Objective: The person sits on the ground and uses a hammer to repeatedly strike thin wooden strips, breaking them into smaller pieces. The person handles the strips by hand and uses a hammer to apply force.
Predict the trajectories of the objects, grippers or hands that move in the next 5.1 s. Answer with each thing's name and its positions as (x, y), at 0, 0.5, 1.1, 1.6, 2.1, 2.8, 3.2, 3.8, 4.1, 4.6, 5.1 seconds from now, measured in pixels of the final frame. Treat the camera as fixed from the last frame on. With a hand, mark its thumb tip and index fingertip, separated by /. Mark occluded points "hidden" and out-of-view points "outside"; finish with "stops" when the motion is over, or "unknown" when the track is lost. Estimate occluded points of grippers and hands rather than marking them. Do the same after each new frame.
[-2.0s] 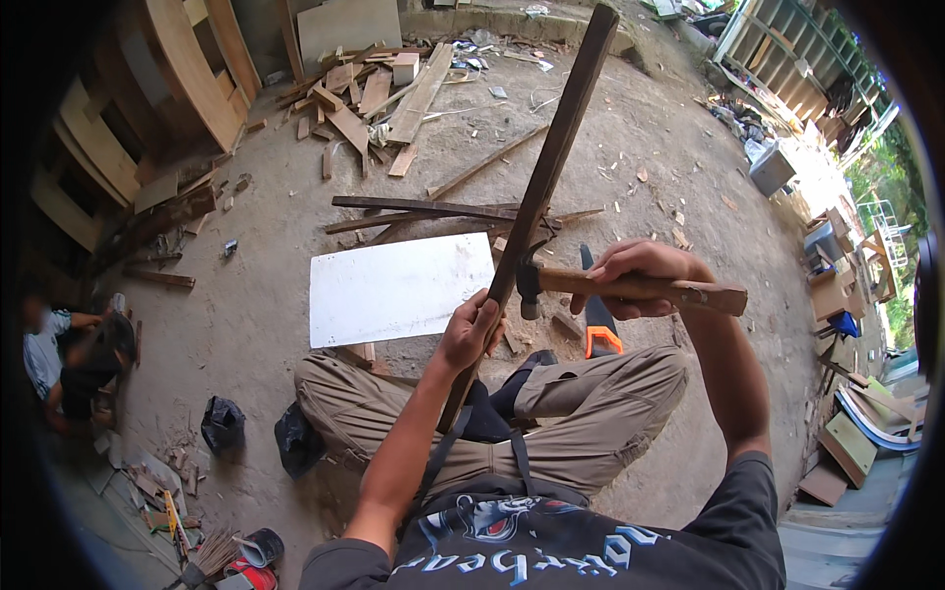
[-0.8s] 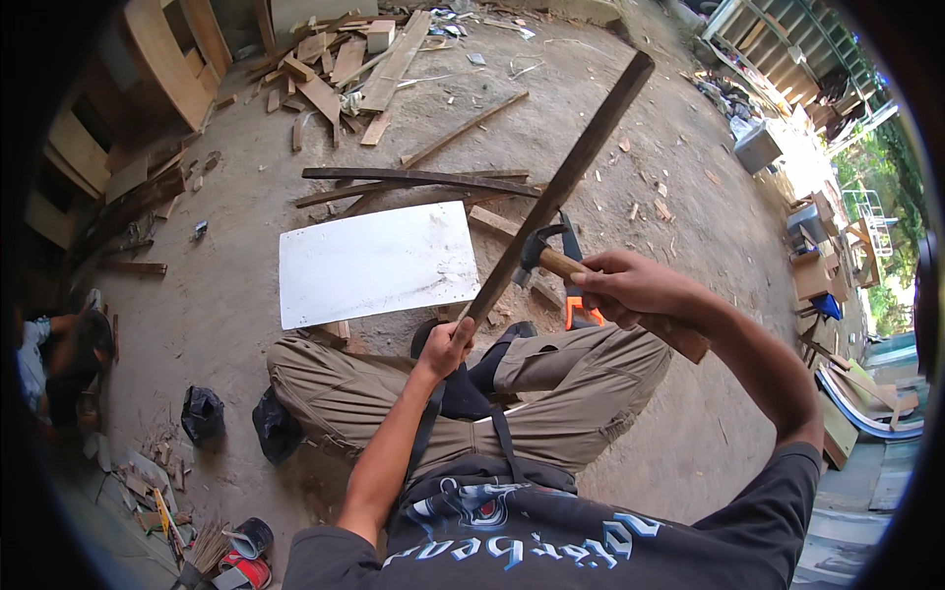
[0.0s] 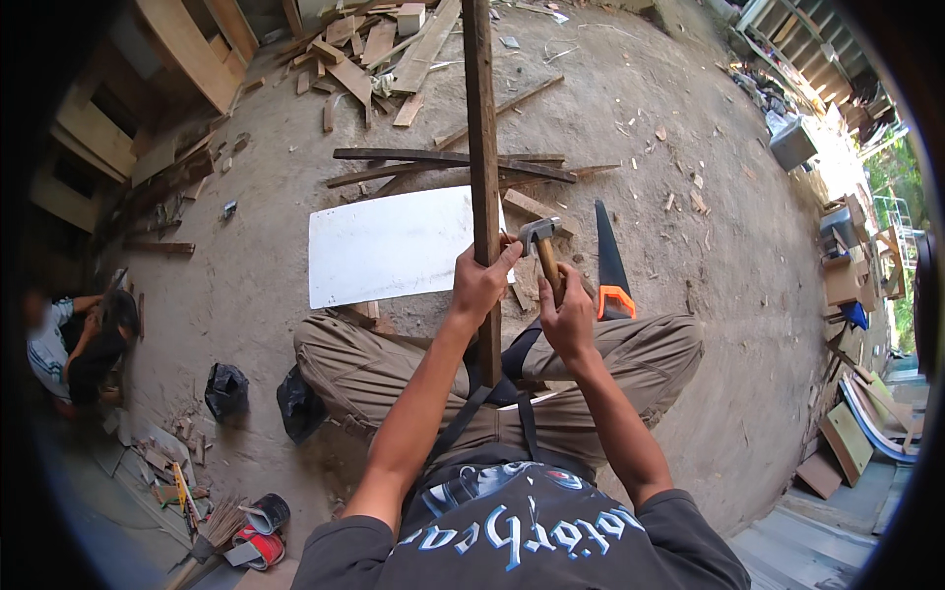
claw hammer with wooden handle: (551, 270) (556, 291) (571, 313) (531, 284) (546, 245) (579, 272) stops
brown wooden strip: (484, 184) (470, 202) (516, 177) (393, 218) (405, 244) (420, 239) (428, 252) (406, 240) (420, 239) (412, 238) (436, 248)
dark wooden strip: (455, 156) (455, 156) (455, 156) (455, 156) (455, 156) (455, 156) (455, 156) (467, 150) (457, 137) (404, 233) (436, 238)
left hand: (519, 248)/(514, 244) (515, 261)/(513, 268) (502, 200)/(526, 221) (409, 229)/(440, 237) (405, 255)/(400, 243) (433, 252)/(428, 228) (429, 262)/(422, 237) (438, 249)/(429, 225) (477, 248)/(472, 226) (285, 258)/(269, 264) (275, 242)/(272, 242)
right hand: (545, 284)/(559, 265) (544, 275)/(554, 275) (537, 306)/(563, 301) (511, 315)/(530, 280) (550, 258)/(552, 239) (579, 282)/(582, 272) (536, 190)/(544, 166) (550, 184)/(556, 170) (582, 194)/(591, 174) (576, 247)/(574, 222) (588, 225)/(602, 215)

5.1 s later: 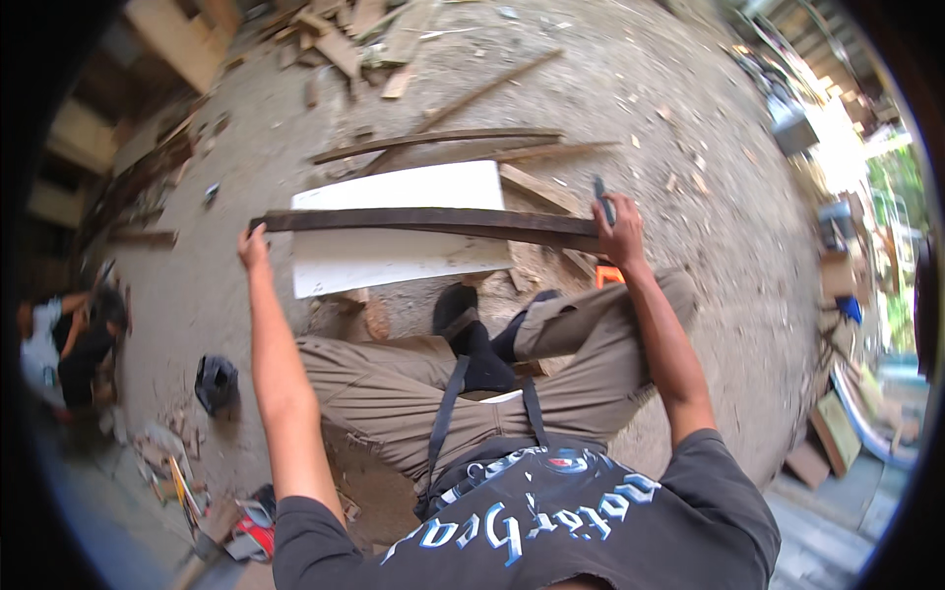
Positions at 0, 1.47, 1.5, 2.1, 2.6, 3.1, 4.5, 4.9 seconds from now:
brown wooden strip: (431, 227) hidden hidden (402, 233) (409, 250) (419, 266) (405, 237) (397, 232)
dark wooden strip: (431, 217) (411, 224) (412, 222) (424, 197) (497, 106) (455, 120) (437, 130) (397, 137)
brown wooden strip: (437, 137) (437, 137) (437, 137) (437, 137) (437, 137) (437, 137) (438, 140) (403, 147)
left hand: (260, 222)/(257, 222) (232, 268)/(227, 272) (232, 267)/(226, 271) (300, 238)/(266, 249) (383, 232)/(367, 217) (381, 241)/(368, 225) (387, 218)/(373, 210) (273, 282)/(261, 292)
right hand: (593, 208)/(608, 198) (582, 196)/(601, 195) (582, 195)/(605, 190) (538, 208)/(548, 182) (583, 166)/(595, 153) (526, 134)/(528, 118) (531, 161)/(541, 146) (547, 165)/(551, 141)

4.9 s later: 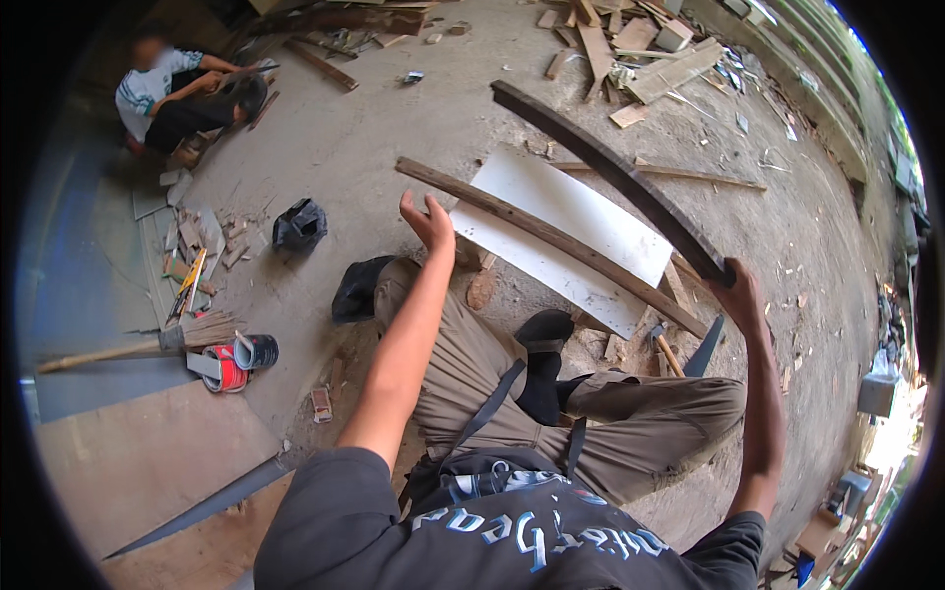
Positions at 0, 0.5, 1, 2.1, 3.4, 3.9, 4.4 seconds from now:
dark wooden strip: (623, 170) (556, 192) (592, 209) (572, 221) (576, 219) stops
brown wooden strip: (619, 180) (550, 202) (580, 224) (565, 235) (569, 234) stops
left hand: (428, 193)/(409, 192) (466, 173)/(467, 183) (479, 171)/(445, 151) (555, 270)/(562, 203) (566, 266)/(571, 208) stops
right hand: (707, 281)/(722, 265) (656, 281)/(668, 262) (605, 291)/(641, 243) (729, 307)/(710, 305) (708, 304)/(697, 299) (706, 300)/(702, 293) (710, 302)/(707, 292)

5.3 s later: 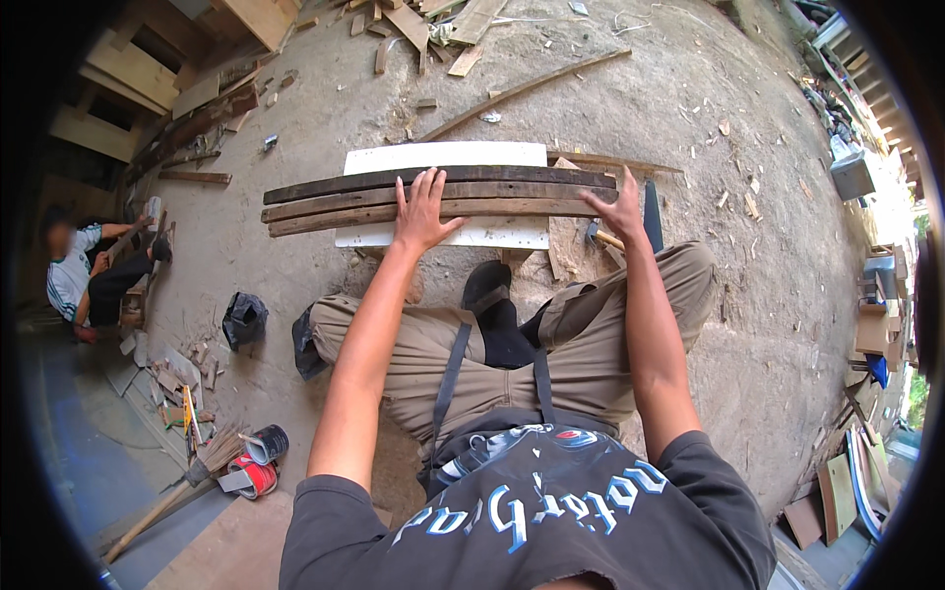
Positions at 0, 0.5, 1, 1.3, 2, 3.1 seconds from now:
brown wooden strip: (446, 209) (412, 207) (455, 206) stops
dark wooden strip: (446, 173) (411, 178) (455, 174) stops
brown wooden strip: (446, 190) (410, 192) (455, 190) stops
right hand: (583, 190)/(622, 169) (553, 222)/(573, 167) (676, 191)/(643, 188) (653, 178)/(626, 179) (651, 176)/(620, 178) (608, 185)/(612, 183)

